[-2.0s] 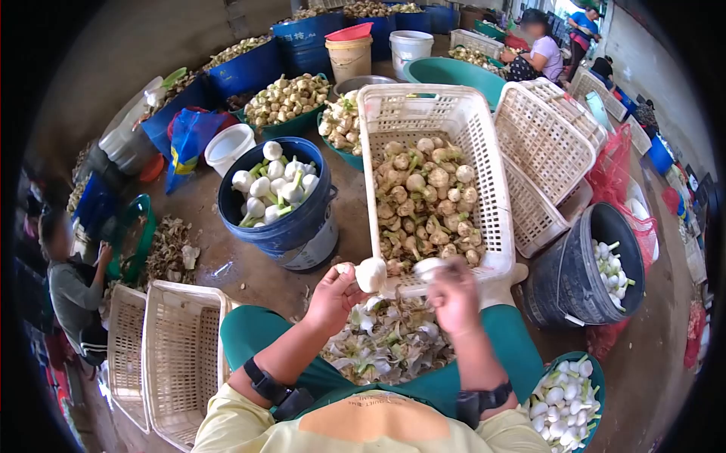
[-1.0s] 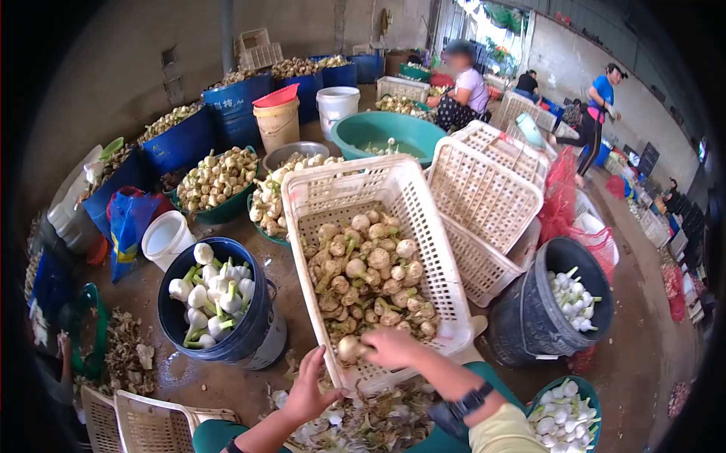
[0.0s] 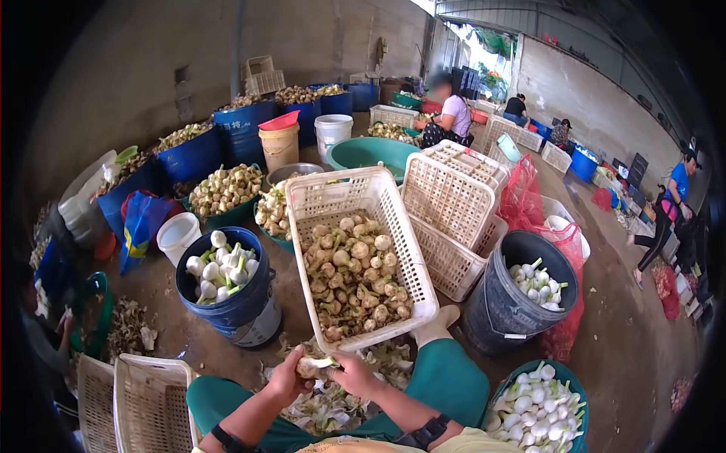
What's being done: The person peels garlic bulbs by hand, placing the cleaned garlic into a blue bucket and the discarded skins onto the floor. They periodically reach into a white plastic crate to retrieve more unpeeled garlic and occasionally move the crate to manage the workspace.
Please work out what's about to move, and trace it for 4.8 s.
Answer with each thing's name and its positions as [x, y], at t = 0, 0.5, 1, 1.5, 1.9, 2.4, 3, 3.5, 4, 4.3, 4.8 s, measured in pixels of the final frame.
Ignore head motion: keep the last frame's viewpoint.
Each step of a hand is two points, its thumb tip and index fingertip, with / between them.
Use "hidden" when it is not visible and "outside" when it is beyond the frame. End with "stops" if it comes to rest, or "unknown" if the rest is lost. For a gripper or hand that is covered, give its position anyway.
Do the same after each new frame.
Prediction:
garlic bulb with thin green stem: [310, 367] [320, 361] [324, 368] [315, 350] [323, 347] [325, 372] [319, 345] [315, 347] [303, 350] [325, 357] hidden
left hand: [301, 348]/[314, 361] [327, 370]/[321, 351] [310, 359]/[321, 360] [312, 354]/[309, 339] [316, 366]/[327, 354] [316, 370]/[317, 356] [314, 359]/[314, 346] [314, 359]/[312, 350] [284, 344]/[284, 335] [310, 358]/[306, 348] [316, 341]/[312, 330]
right hand: [328, 370]/[321, 354] [333, 371]/[325, 366] [351, 345]/[341, 342] [338, 373]/[333, 362] [338, 354]/[338, 351] [341, 367]/[344, 364] [338, 353]/[338, 347] [328, 354]/[333, 351] [333, 408]/[325, 403] [325, 361]/[317, 345] [477, 248]/[479, 230]

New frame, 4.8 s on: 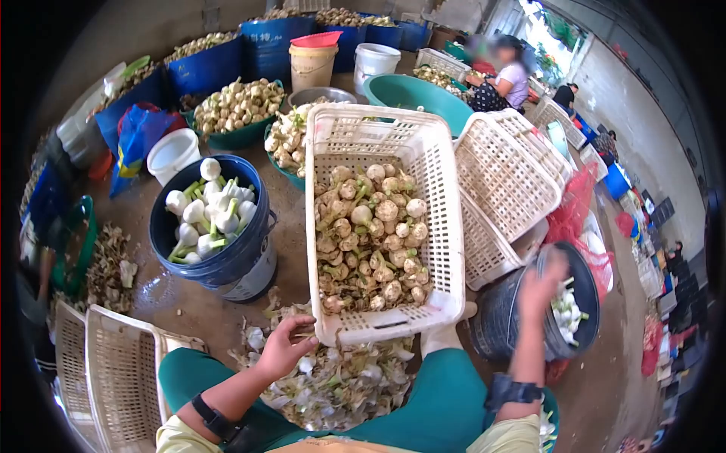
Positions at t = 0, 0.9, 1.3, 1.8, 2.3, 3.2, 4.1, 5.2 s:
large garlic bulb with green stem: hidden [348, 357] [323, 380] [323, 377] [320, 369] [302, 316] [251, 266] [186, 250]
left hand: [315, 340]/[311, 320] [348, 388]/[337, 361] [313, 426]/[310, 398] [332, 421]/[310, 385] [306, 400]/[330, 376] [281, 304]/[310, 306] [230, 233]/[254, 238] [329, 385]/[320, 352]
right hand: [540, 268]/[550, 248] [356, 360]/[355, 337] [346, 410]/[332, 398] [325, 404]/[326, 391] [352, 384]/[352, 371] [358, 375]/[358, 359] [339, 352]/[331, 345] [326, 361]/[328, 345]

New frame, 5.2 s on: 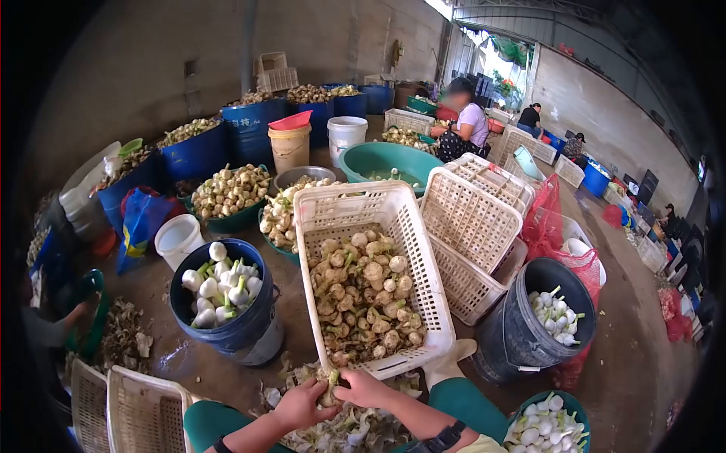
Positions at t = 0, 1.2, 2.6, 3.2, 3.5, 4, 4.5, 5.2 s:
garlic bulb with green stem: [330, 393] [339, 402] [311, 381] [318, 370] [314, 360] [294, 335] hidden hidden
left hand: [338, 412]/[328, 387] [344, 407]/[340, 392] [286, 370]/[292, 364] [298, 365]/[299, 368] [295, 356]/[298, 363] [279, 336]/[278, 338] [272, 336]/[264, 326] [336, 387]/[321, 363]
right hand: [333, 392]/[335, 382] [345, 412]/[341, 403] [356, 429]/[357, 423] [332, 374]/[330, 366] [336, 369]/[335, 362] [348, 380]/[338, 377] [375, 318]/[384, 320] [340, 367]/[333, 361]

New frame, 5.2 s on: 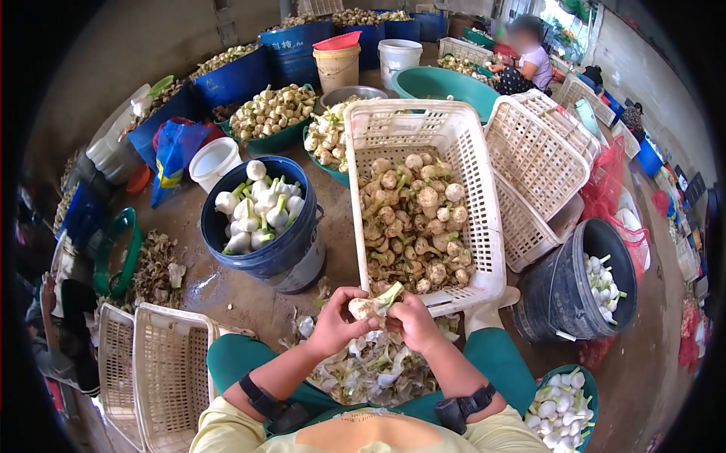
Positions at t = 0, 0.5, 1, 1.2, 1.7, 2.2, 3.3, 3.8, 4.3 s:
garlic bulb with green stem: [365, 308] [364, 324] [393, 328] [371, 313] [378, 327] [382, 333] [352, 321] [258, 209] hidden
left hand: [380, 330]/[365, 299] [356, 309]/[367, 312] [374, 334]/[371, 326] [356, 326]/[352, 317] [375, 348]/[381, 337] [374, 350]/[382, 340] [324, 307]/[332, 300] [255, 226]/[248, 218] [361, 288]/[366, 263]
right hand: [387, 306]/[379, 297] [389, 331]/[385, 317] [423, 322]/[412, 323] [449, 315]/[446, 308] [396, 341]/[398, 337] [398, 342]/[400, 341] [398, 363]/[389, 356] [420, 311]/[416, 308] [417, 277]/[418, 273]

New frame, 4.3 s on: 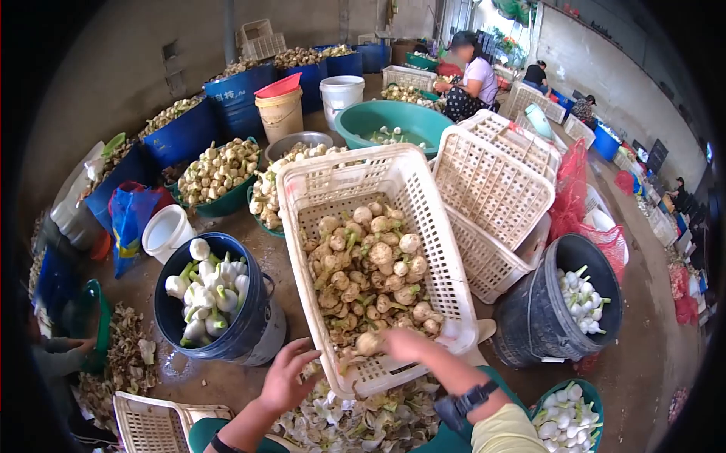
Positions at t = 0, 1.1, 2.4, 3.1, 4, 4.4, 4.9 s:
garlic bulb with green stem: [370, 343] [347, 436] [335, 440] [215, 315] hidden hidden hidden
large garlic bulb with thick green stem: hidden hidden hidden hidden [333, 402] [337, 436] [347, 440]
left hand: [319, 377]/[319, 354] [348, 439]/[338, 419] [307, 422]/[319, 417] [187, 323]/[192, 313] [342, 419]/[327, 383] [341, 450]/[336, 433] outside/[340, 425]
right hand: [379, 349]/[380, 342] [358, 436]/[359, 422] outside [390, 344]/[386, 343] [346, 406]/[355, 386] [354, 417]/[347, 410] [366, 422]/[361, 417]

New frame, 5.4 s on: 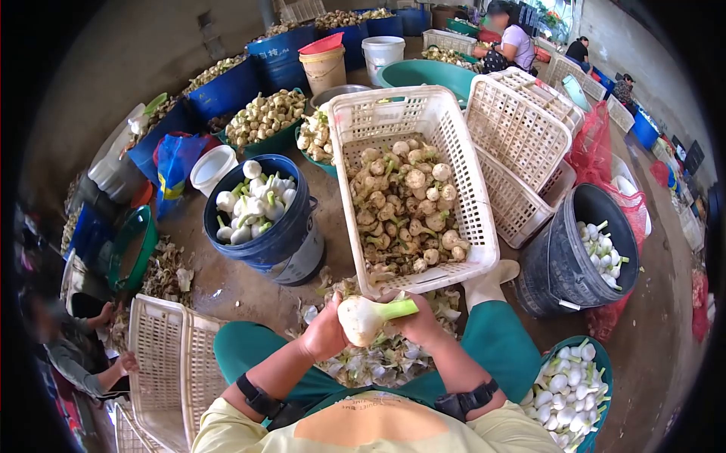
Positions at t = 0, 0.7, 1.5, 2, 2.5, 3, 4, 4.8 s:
large garlic bulb with thick green stem: [361, 318] [346, 316] [359, 314] [363, 308] [347, 315] [358, 349] [243, 200] [228, 217]
left hand: [329, 286]/[370, 299] [333, 307]/[341, 290] [356, 319]/[351, 288] [369, 308]/[363, 270] [323, 295]/[344, 279] [360, 334]/[382, 312] [250, 195]/[238, 181] [393, 293]/[386, 262]
right hand: [383, 317]/[377, 304] [392, 311]/[388, 297] [387, 297]/[380, 289] [374, 302]/[372, 290] [412, 324]/[407, 315] [376, 329]/[372, 322] [395, 298]/[388, 298] [391, 262]/[391, 248]

